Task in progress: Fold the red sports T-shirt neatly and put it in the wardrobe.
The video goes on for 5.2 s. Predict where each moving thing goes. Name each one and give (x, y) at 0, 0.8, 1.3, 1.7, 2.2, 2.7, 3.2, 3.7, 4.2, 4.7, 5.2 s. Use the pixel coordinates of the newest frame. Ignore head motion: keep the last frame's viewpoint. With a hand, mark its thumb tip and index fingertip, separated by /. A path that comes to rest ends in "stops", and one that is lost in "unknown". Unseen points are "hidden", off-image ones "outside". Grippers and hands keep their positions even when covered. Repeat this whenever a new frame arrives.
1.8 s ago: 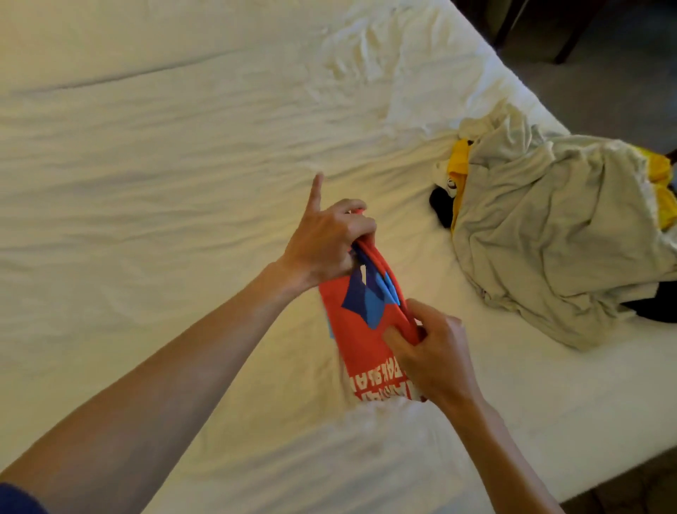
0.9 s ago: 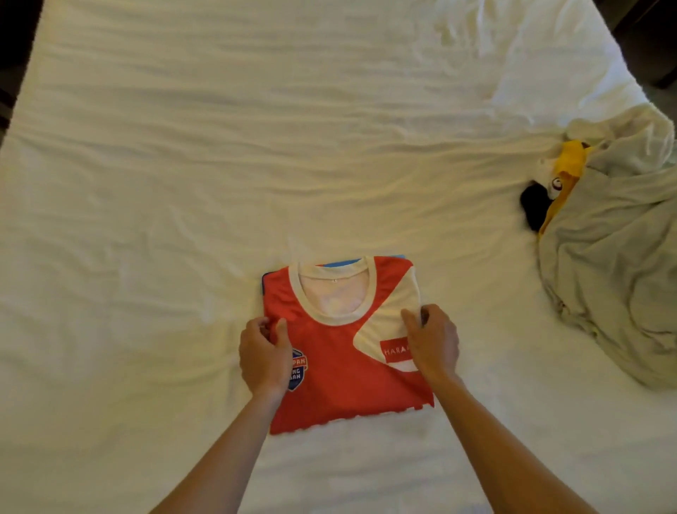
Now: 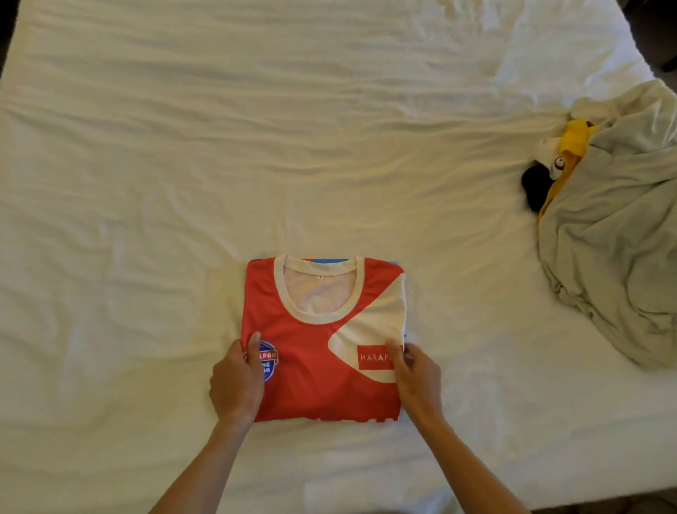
left hand: (254, 330)/(248, 350) (244, 353)/(251, 372) (252, 362)/(249, 377) (314, 354)/(297, 320) (305, 307)/(295, 275) (279, 314)/(275, 279) (253, 297)/(246, 311) (255, 364)/(246, 376) (256, 328)/(243, 354) (258, 315)/(242, 329) (257, 314)/(256, 315)
right hand: (390, 340)/(390, 356) (385, 371)/(393, 385) (402, 388)/(409, 399) (339, 364)/(346, 326) (351, 305)/(364, 270) (381, 301)/(399, 291) (398, 273)/(403, 278) (399, 359)/(401, 378) (391, 332)/(404, 326) (377, 304)/(401, 312) (375, 315)/(384, 306)

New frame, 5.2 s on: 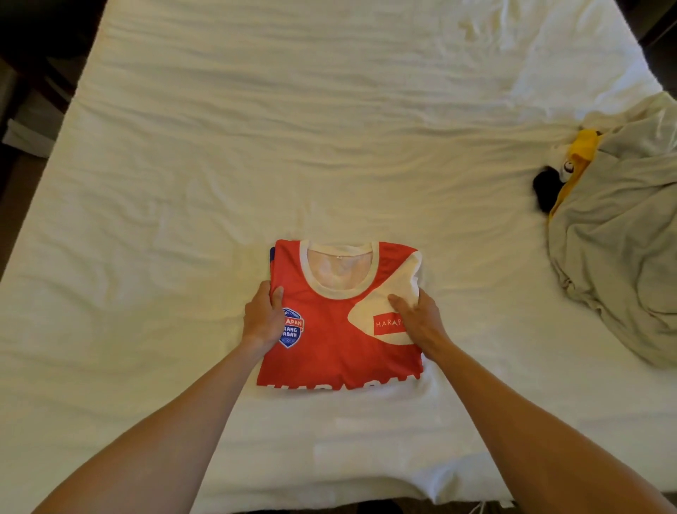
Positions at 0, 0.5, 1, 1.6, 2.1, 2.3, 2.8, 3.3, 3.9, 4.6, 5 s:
red sports T-shirt: (342, 316) (303, 141) hidden hidden hidden hidden hidden hidden hidden hidden hidden
left hand: (280, 284)/(279, 287) outside/(77, 1) unknown
right hand: (388, 293)/(397, 289) outside unknown

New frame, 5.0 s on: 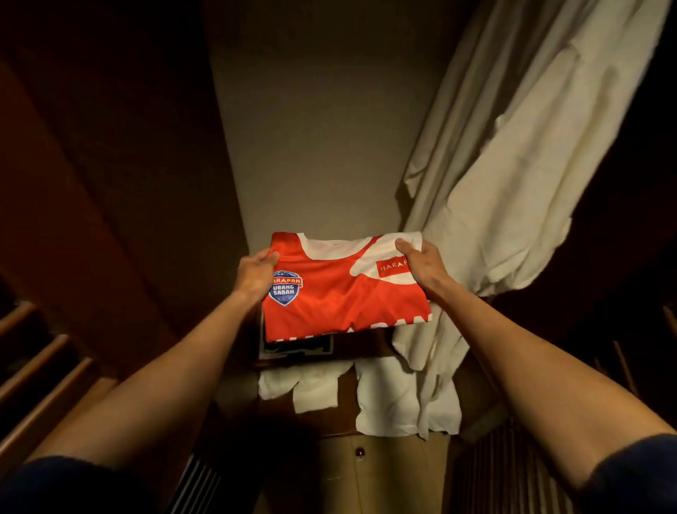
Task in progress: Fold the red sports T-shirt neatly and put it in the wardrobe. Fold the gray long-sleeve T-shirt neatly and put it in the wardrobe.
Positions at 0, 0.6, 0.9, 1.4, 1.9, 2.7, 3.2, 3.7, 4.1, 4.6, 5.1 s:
red sports T-shirt: (346, 285) (324, 331) (310, 328) (296, 325) (298, 328) (296, 332) (299, 324) stops
left hand: (277, 254)/(278, 250) (285, 309)/(289, 303) (274, 308)/(274, 303) (267, 322)/(266, 329) (264, 328)/(264, 333) (292, 323)/(283, 314) (295, 304)/(288, 304) (291, 229)/(284, 226) (288, 199)/(277, 196) (294, 169)/(272, 161) outside
right hand: (399, 242)/(394, 246) (350, 295)/(354, 297) (336, 298)/(337, 300) (322, 317)/(322, 320) (327, 329)/(327, 331) (305, 323)/(311, 309) (314, 300)/(315, 294) (319, 231)/(318, 234) (342, 201)/(333, 200) (350, 165)/(337, 173) (13, 350)/outside

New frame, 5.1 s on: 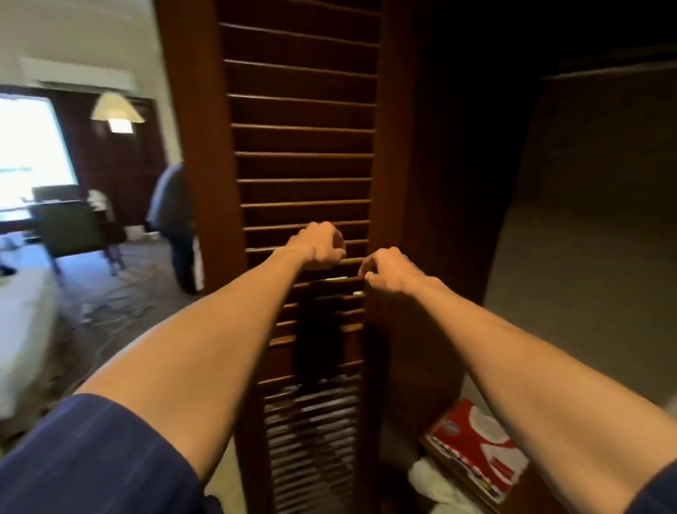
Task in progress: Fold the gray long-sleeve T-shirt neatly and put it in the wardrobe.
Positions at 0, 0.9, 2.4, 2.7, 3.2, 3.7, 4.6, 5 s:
left hand: (343, 253)/(343, 254) outside (29, 184)/(26, 185) (29, 179)/(26, 181) (9, 184)/(7, 184) outside outside outside
right hand: (369, 274)/(360, 278) (26, 269)/(21, 277) (52, 182)/(50, 184) (53, 178)/(52, 180) (35, 181)/(34, 182) outside outside outside

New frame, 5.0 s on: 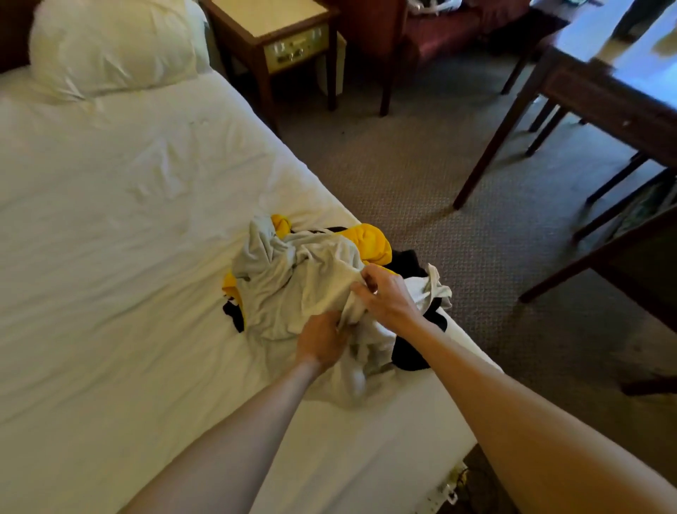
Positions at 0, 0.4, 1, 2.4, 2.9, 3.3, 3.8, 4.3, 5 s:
gray long-sleeve T-shirt: (307, 297) (180, 347) hidden hidden hidden hidden hidden hidden hidden
left hand: (354, 320)/(344, 329) (117, 228)/(76, 283) unknown
right hand: (355, 284)/(366, 291) (222, 155)/(230, 167) unknown

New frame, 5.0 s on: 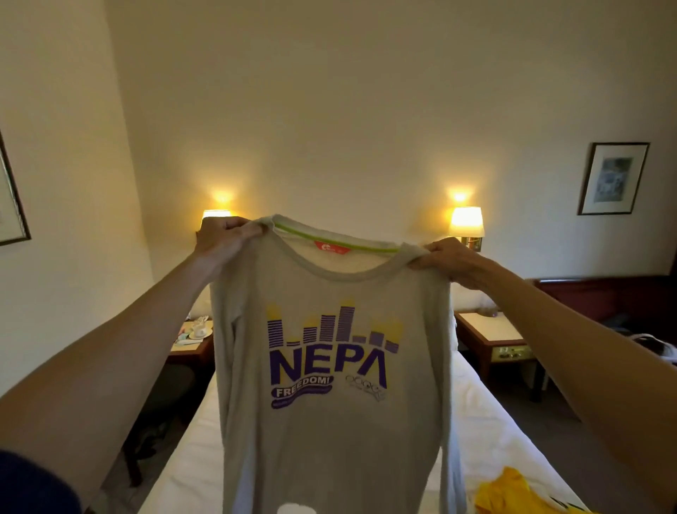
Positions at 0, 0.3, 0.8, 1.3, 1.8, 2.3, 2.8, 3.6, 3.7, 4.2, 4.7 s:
gray long-sleeve T-shirt: (333, 371) (326, 362) (323, 363) (317, 375) (309, 407) (236, 365) outside outside outside outside outside
left hand: (267, 224)/(261, 229) (255, 218)/(257, 226) (251, 218)/(251, 230) (239, 239)/(238, 259) (218, 311)/(221, 311) (212, 286)/(222, 288) outside outside outside outside outside
right hand: (410, 265)/(410, 262) (411, 250)/(412, 251) (409, 236)/(406, 236) (414, 238)/(417, 245) (375, 294)/(367, 294) (334, 300)/(321, 294) (426, 449)/(412, 450) outside outside outside outside

